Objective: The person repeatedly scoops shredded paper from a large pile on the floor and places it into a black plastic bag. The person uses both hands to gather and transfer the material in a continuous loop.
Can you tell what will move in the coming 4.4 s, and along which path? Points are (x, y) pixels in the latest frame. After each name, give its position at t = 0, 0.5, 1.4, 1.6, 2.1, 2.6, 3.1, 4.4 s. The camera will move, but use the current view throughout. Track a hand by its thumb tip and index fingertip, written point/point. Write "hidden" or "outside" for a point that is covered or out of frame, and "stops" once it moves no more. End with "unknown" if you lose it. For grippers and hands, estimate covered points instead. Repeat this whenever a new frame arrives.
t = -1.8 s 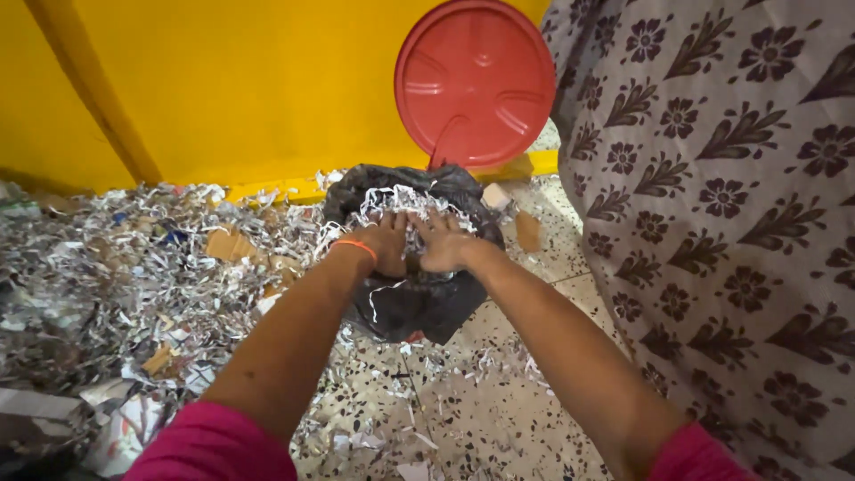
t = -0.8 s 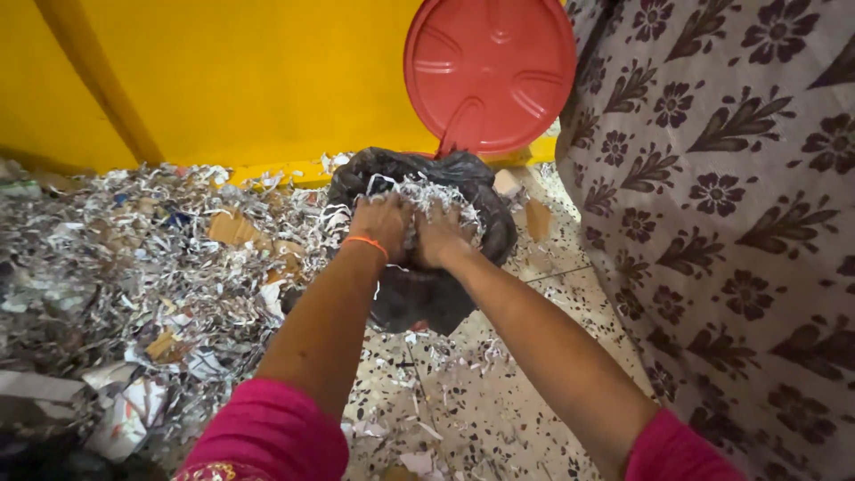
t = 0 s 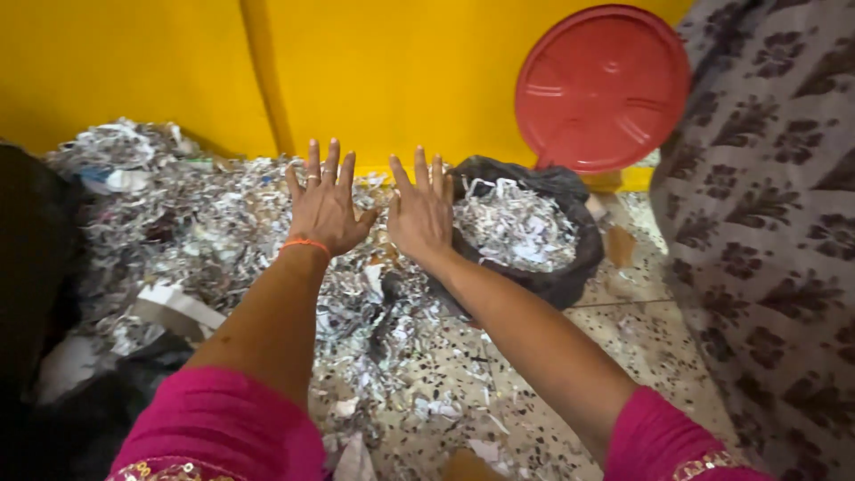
bunch of shredded paper: hidden hidden (358, 273) (366, 279) (372, 286) (355, 255) (339, 167) (573, 30)
left hand: (378, 215)/(347, 153) (330, 298)/(327, 267) (318, 271)/(324, 256) (337, 286)/(325, 263) (334, 299)/(352, 279) (314, 263)/(319, 244) (302, 181)/(301, 152) (522, 54)/(542, 9)
right hand: (394, 201)/(395, 158) (362, 279)/(357, 250) (398, 290)/(416, 252) (386, 302)/(414, 264) (394, 299)/(403, 272) (402, 261)/(391, 235) (381, 192)/(375, 150) (573, 70)/(629, 7)

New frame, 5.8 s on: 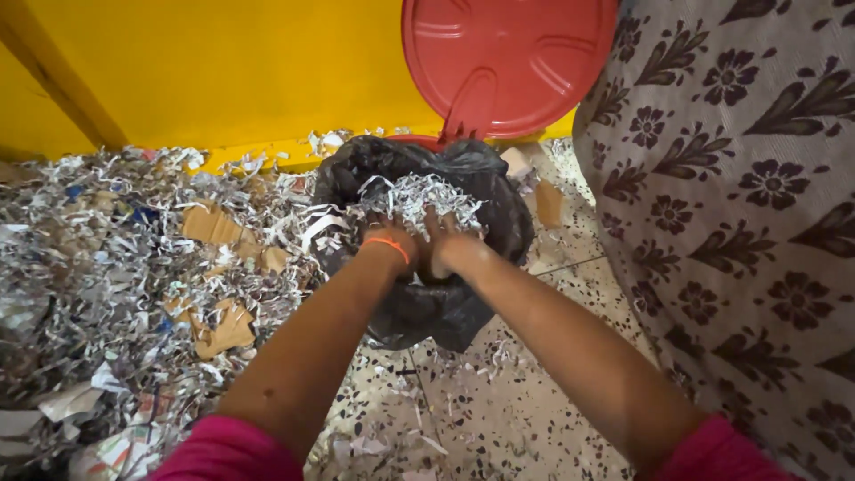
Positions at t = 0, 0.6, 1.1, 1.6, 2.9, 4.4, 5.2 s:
bunch of shredded paper: hidden hidden hidden hidden (201, 321) outside (403, 62)
left hand: (405, 269)/(410, 228) (401, 263)/(403, 208) (340, 220)/(321, 126) (240, 322)/(213, 224) (171, 364)/(175, 329) outside (367, 131)/(354, 111)
right hand: (436, 266)/(410, 229) (428, 249)/(424, 202) (357, 191)/(365, 117) (226, 269)/(203, 220) (237, 316)/(215, 289) outside (460, 55)/outside

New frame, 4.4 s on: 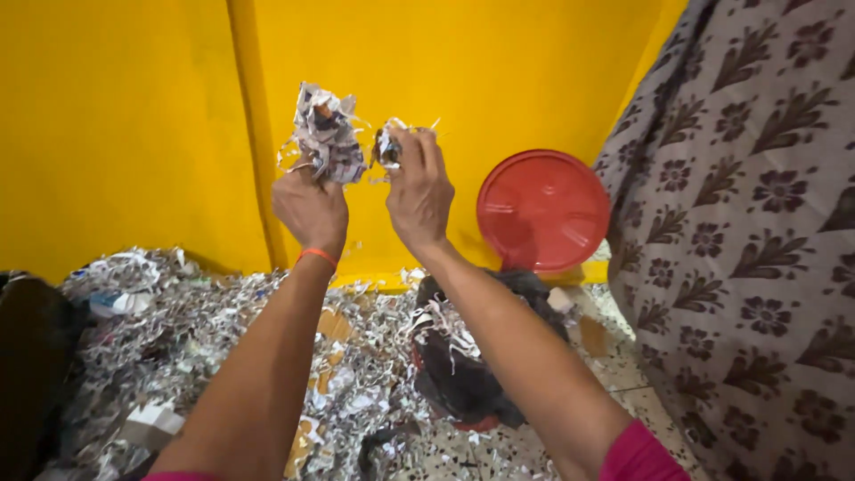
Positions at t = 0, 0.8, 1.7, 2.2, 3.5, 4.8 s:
bunch of shredded paper: (345, 138) (484, 234) (486, 323) (484, 327) hidden hidden
left hand: (324, 180)/(319, 171) (460, 267)/(453, 257) (475, 355)/(468, 329) (473, 354)/(470, 342) (369, 309)/(354, 280) (312, 408)/(313, 412)
right hand: (394, 168)/(394, 130) (514, 232)/(522, 203) (477, 353)/(486, 319) (478, 365)/(480, 327) (379, 319)/(377, 290) (375, 399)/(359, 386)

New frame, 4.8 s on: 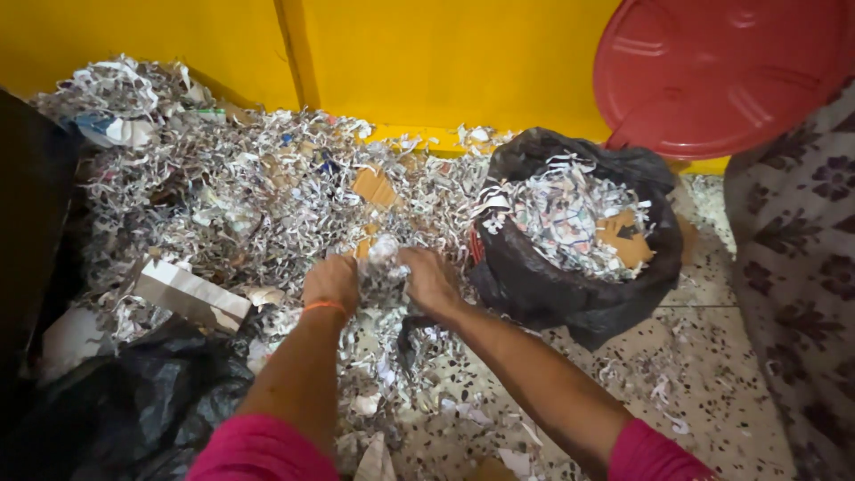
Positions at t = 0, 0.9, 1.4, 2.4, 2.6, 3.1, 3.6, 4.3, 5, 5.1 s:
bunch of shredded paper: (381, 271) outside outside (573, 200) (568, 202) (570, 202) hidden hidden hidden hidden
left hand: (346, 271)/(347, 275) (330, 46)/(334, 10) outside (571, 247)/(568, 189) (555, 244)/(549, 198) (547, 232)/(545, 200) (564, 231)/(579, 177) (454, 183)/(427, 129) (380, 305)/(372, 252) (379, 317)/(383, 262)
right hand: (419, 275)/(400, 259) (457, 36)/outside outside (564, 243)/(577, 197) (561, 248)/(567, 203) (559, 261)/(564, 203) (584, 218)/(595, 173) (461, 187)/(473, 134) (381, 308)/(401, 261) (383, 331)/(405, 271)

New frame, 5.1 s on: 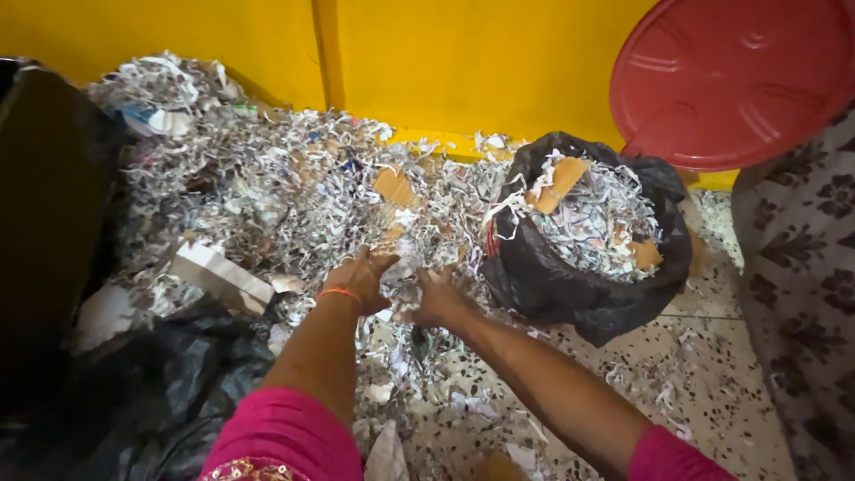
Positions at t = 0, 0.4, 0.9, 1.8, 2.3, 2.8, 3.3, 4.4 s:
bunch of shredded paper: (399, 283) (405, 280) (401, 271) (427, 78) outside (679, 94) (594, 217) (592, 209)
left hand: (389, 307)/(396, 255) (396, 290)/(408, 254) (380, 249)/(388, 244) (371, 108)/(379, 50) (497, 14)/outside (603, 121)/(640, 60) (595, 253)/(594, 193) (576, 248)/(592, 188)
right hand: (393, 321)/(416, 265) (427, 315)/(406, 291) (424, 298)/(408, 284) (500, 103)/(473, 61) (662, 7)/outside (753, 118)/(753, 64) (599, 208)/(617, 174) (584, 240)/(603, 194)

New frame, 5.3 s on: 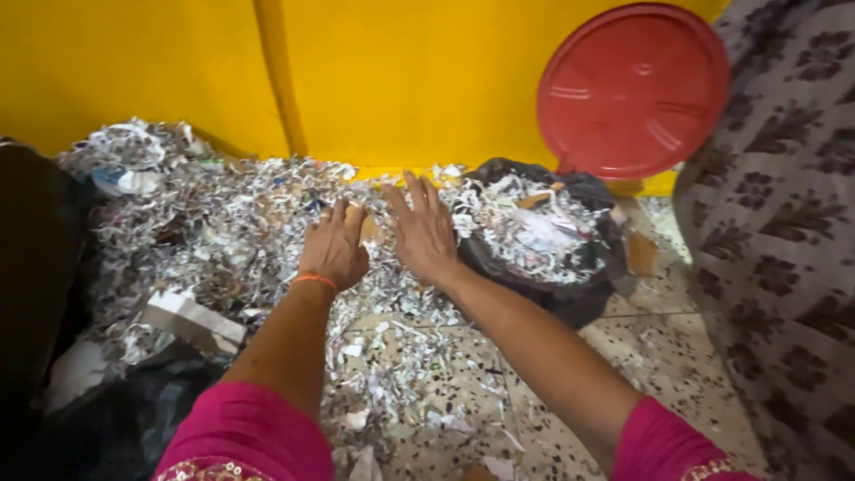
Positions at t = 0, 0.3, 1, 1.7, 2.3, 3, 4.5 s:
bunch of shredded paper: hidden (355, 279) (356, 284) (345, 285) (350, 239) (421, 13) (541, 239)
left hand: (359, 249)/(361, 211) (331, 309)/(331, 266) (317, 292)/(327, 295) (321, 319)/(329, 295) (310, 260)/(320, 243) (376, 51)/outside (523, 272)/(528, 212)
right hand: (398, 225)/(388, 187) (380, 273)/(379, 239) (400, 280)/(387, 271) (380, 286)/(366, 274) (393, 240)/(378, 220) (484, 68)/(485, 1) (550, 274)/(556, 234)

